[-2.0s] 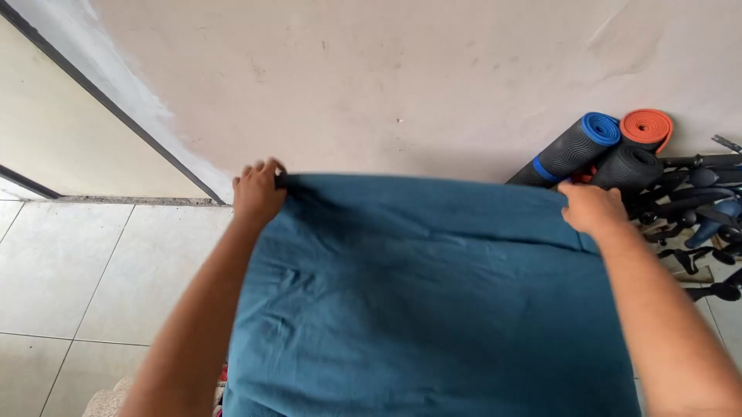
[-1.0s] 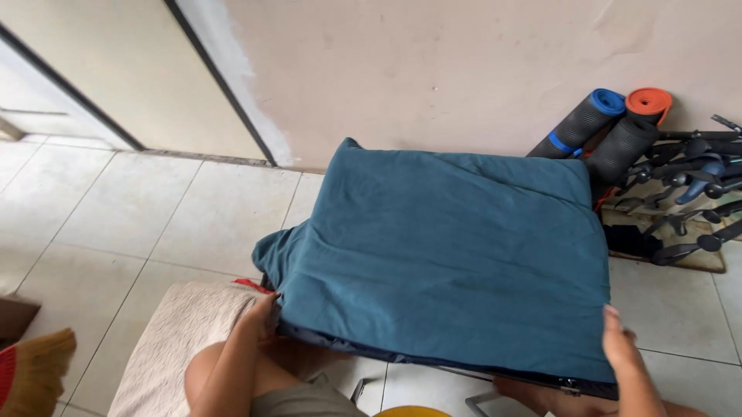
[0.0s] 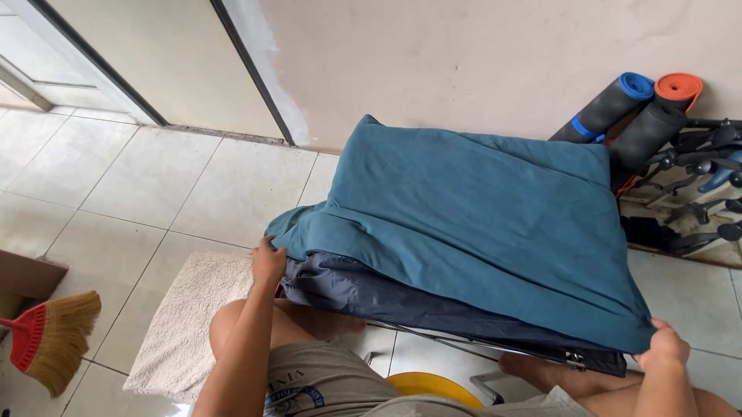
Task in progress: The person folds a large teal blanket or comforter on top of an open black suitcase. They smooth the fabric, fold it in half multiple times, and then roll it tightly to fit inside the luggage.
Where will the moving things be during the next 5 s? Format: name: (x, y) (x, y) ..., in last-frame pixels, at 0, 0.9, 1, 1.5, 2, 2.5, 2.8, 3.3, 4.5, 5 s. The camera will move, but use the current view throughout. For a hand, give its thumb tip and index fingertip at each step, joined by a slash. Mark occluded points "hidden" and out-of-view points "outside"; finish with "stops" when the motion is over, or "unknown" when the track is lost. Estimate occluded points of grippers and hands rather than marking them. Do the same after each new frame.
teal blanket with navy lining: (475, 226) (475, 230) (472, 231) (460, 241) (458, 216) (453, 209) (449, 208) (449, 220) (420, 221) (409, 229)
left hand: (279, 252)/(274, 237) (293, 289)/(300, 281) (294, 302)/(301, 285) (291, 271)/(283, 280) (286, 241)/(282, 254) (264, 221)/(263, 225) (259, 211)/(254, 214) (288, 266)/(286, 265) (275, 221)/(288, 233) (233, 252)/(222, 251)
right hand: (650, 322)/(655, 318) (677, 327)/(692, 316) (654, 320)/(668, 320) (351, 325)/(341, 280) (328, 233)/(313, 229) (396, 249)/(387, 240) (419, 231)/(412, 219) (414, 284)/(426, 251) (281, 208)/(302, 225) (334, 325)/(298, 292)

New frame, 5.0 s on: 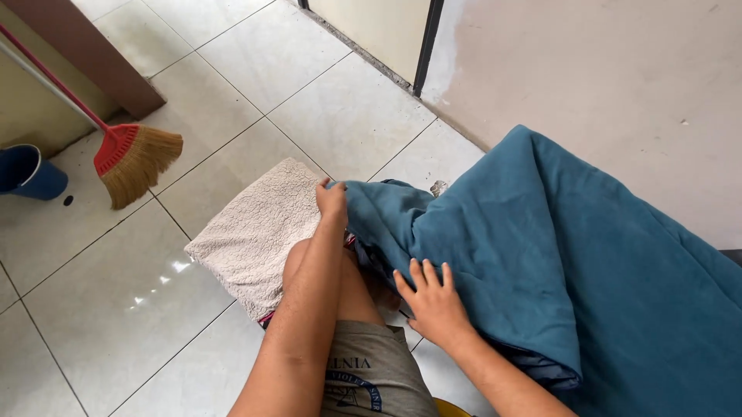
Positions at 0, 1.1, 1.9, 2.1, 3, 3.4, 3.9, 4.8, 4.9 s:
teal blanket with navy lining: (545, 278) (594, 284) (576, 274) (566, 276) (565, 276) (591, 277) (591, 277) (598, 289) (598, 289)
left hand: (342, 187)/(330, 179) (427, 215)/(405, 228) (420, 217)/(394, 212) (419, 210)/(395, 175) (418, 201)/(419, 197) (421, 211)/(431, 210) (465, 279)/(460, 253) (431, 252)/(455, 223) (427, 249)/(450, 226)
right hand: (410, 321)/(397, 272) (654, 361)/(645, 338) (532, 378)/(543, 361) (528, 376)/(536, 359) (458, 207)/(460, 200) (527, 244)/(534, 223) (532, 307)/(559, 277) (485, 259)/(490, 241) (485, 259)/(484, 235)

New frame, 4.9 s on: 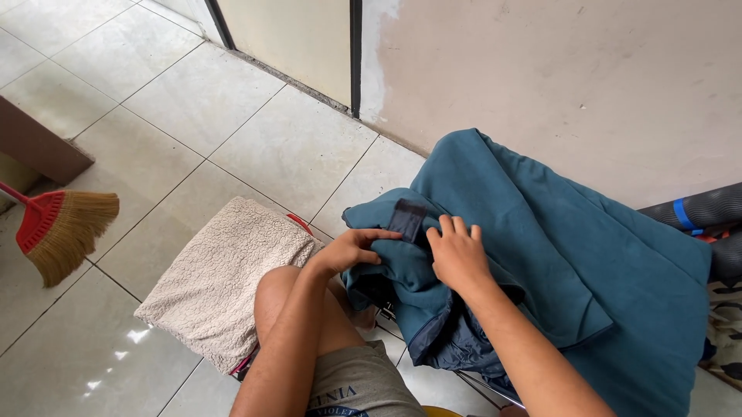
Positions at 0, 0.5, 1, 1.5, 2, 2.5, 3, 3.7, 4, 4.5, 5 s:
teal blanket with navy lining: (539, 266) (539, 268) (532, 265) (533, 261) (537, 266) (548, 262) (536, 255) (478, 246) (489, 236) (512, 231) (593, 164)
left hand: (383, 261)/(401, 234) (364, 250)/(363, 230) (368, 258)/(375, 241) (358, 238)/(351, 191) (356, 238)/(357, 221) (397, 246)/(397, 242) (309, 275)/(316, 279) (316, 209)/(305, 214) (304, 205)/(306, 222) (364, 269)/(357, 275) (452, 226)/(461, 207)
right hand: (440, 259)/(435, 237) (441, 210)/(444, 225) (412, 197)/(407, 195) (362, 234)/(365, 214) (362, 238)/(373, 234) (378, 163)/(384, 160) (411, 153)/(409, 158) (446, 73)/(450, 69) (466, 75)/(469, 71) (362, 135)/(368, 144) outside

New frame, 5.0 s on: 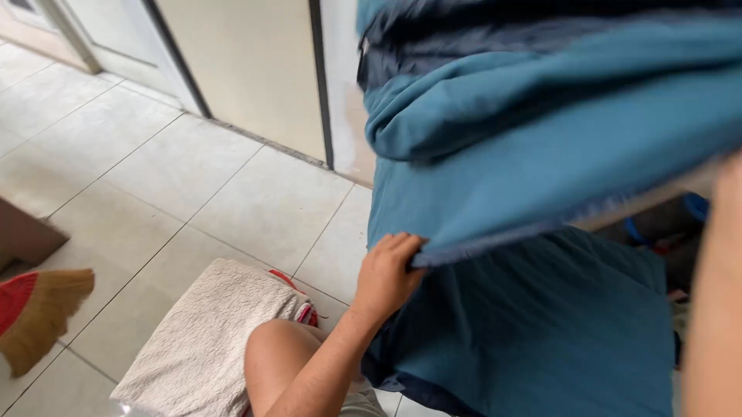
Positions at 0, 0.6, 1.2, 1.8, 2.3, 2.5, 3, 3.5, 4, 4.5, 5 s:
teal blanket with navy lining: (533, 197) (514, 312) (521, 309) (511, 312) (525, 316) (523, 316) (529, 319) (547, 314) (563, 323) (542, 310) (548, 315)
left hand: (419, 265)/(424, 247) (401, 346)/(418, 329) (356, 334)/(368, 312) (332, 337)/(349, 308) (349, 325)/(351, 291) (338, 323)/(350, 287) (347, 326)/(333, 305) (370, 299)/(366, 284) (358, 329)/(378, 298) (366, 366)/(377, 339) (360, 317)/(365, 306)
right hand: (675, 132)/(668, 136) outside outside (556, 338)/(549, 313) (687, 392)/(720, 396) (610, 409)/(651, 395) outside outside outside outside outside

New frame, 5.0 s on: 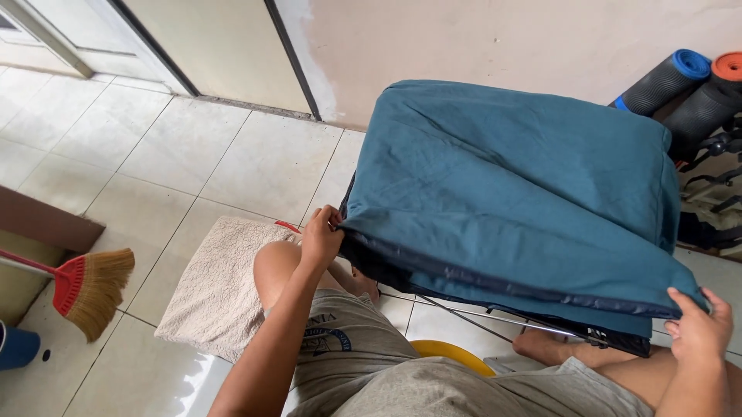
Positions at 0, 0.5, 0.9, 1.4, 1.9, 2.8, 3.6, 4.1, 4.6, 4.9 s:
teal blanket with navy lining: (516, 203) (517, 198) (516, 204) (514, 199) (513, 191) (498, 199) (480, 203) (489, 196) stops
left hand: (336, 234)/(337, 223) (365, 254)/(361, 242) (358, 236)/(349, 227) (362, 234)/(349, 214) (317, 211)/(317, 207) (340, 249)/(333, 246) (284, 202)/(277, 184) (272, 172)/(277, 165) (257, 146)/(259, 148) (268, 162)/(274, 143)
right hand: (670, 286)/(701, 287) (694, 281)/(706, 294) (695, 280)/(706, 298) (696, 279)/(705, 299) (677, 282)/(690, 304) (686, 284)/(686, 292) (564, 279)/(572, 283) (628, 309)/(629, 310) (599, 307)/(606, 322) (613, 327)/(630, 335)

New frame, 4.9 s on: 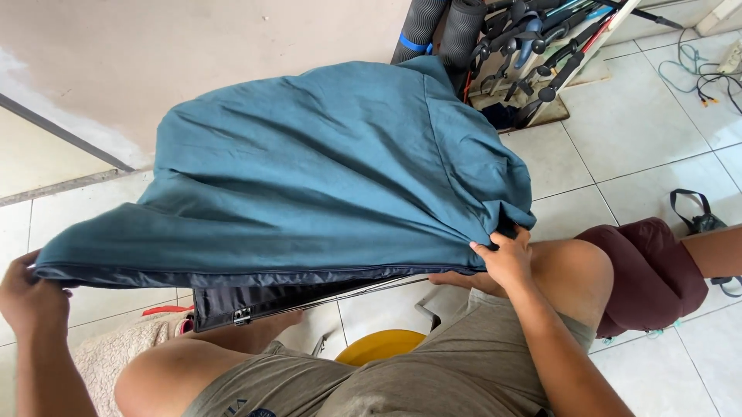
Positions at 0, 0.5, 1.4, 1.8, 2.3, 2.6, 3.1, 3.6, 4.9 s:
teal blanket with navy lining: (325, 183) (321, 185) (317, 197) (324, 195) (330, 189) (328, 187) (326, 192) (322, 188) (338, 199)
left hand: (54, 282)/(48, 254) (67, 309)/(65, 279) (95, 365)/(95, 335) (112, 323)/(100, 315) (91, 326)/(84, 287) (99, 322)/(92, 287) (102, 311)/(75, 295) (71, 292)/(49, 275) (164, 364)/(160, 353)
right hand: (472, 243)/(486, 239) (466, 240)/(478, 247) (484, 213)/(508, 200) (469, 222)/(490, 229) (501, 190)/(504, 188) (497, 214)/(502, 212) (490, 210)/(494, 208) (479, 220)/(485, 227) (520, 211)/(524, 212)

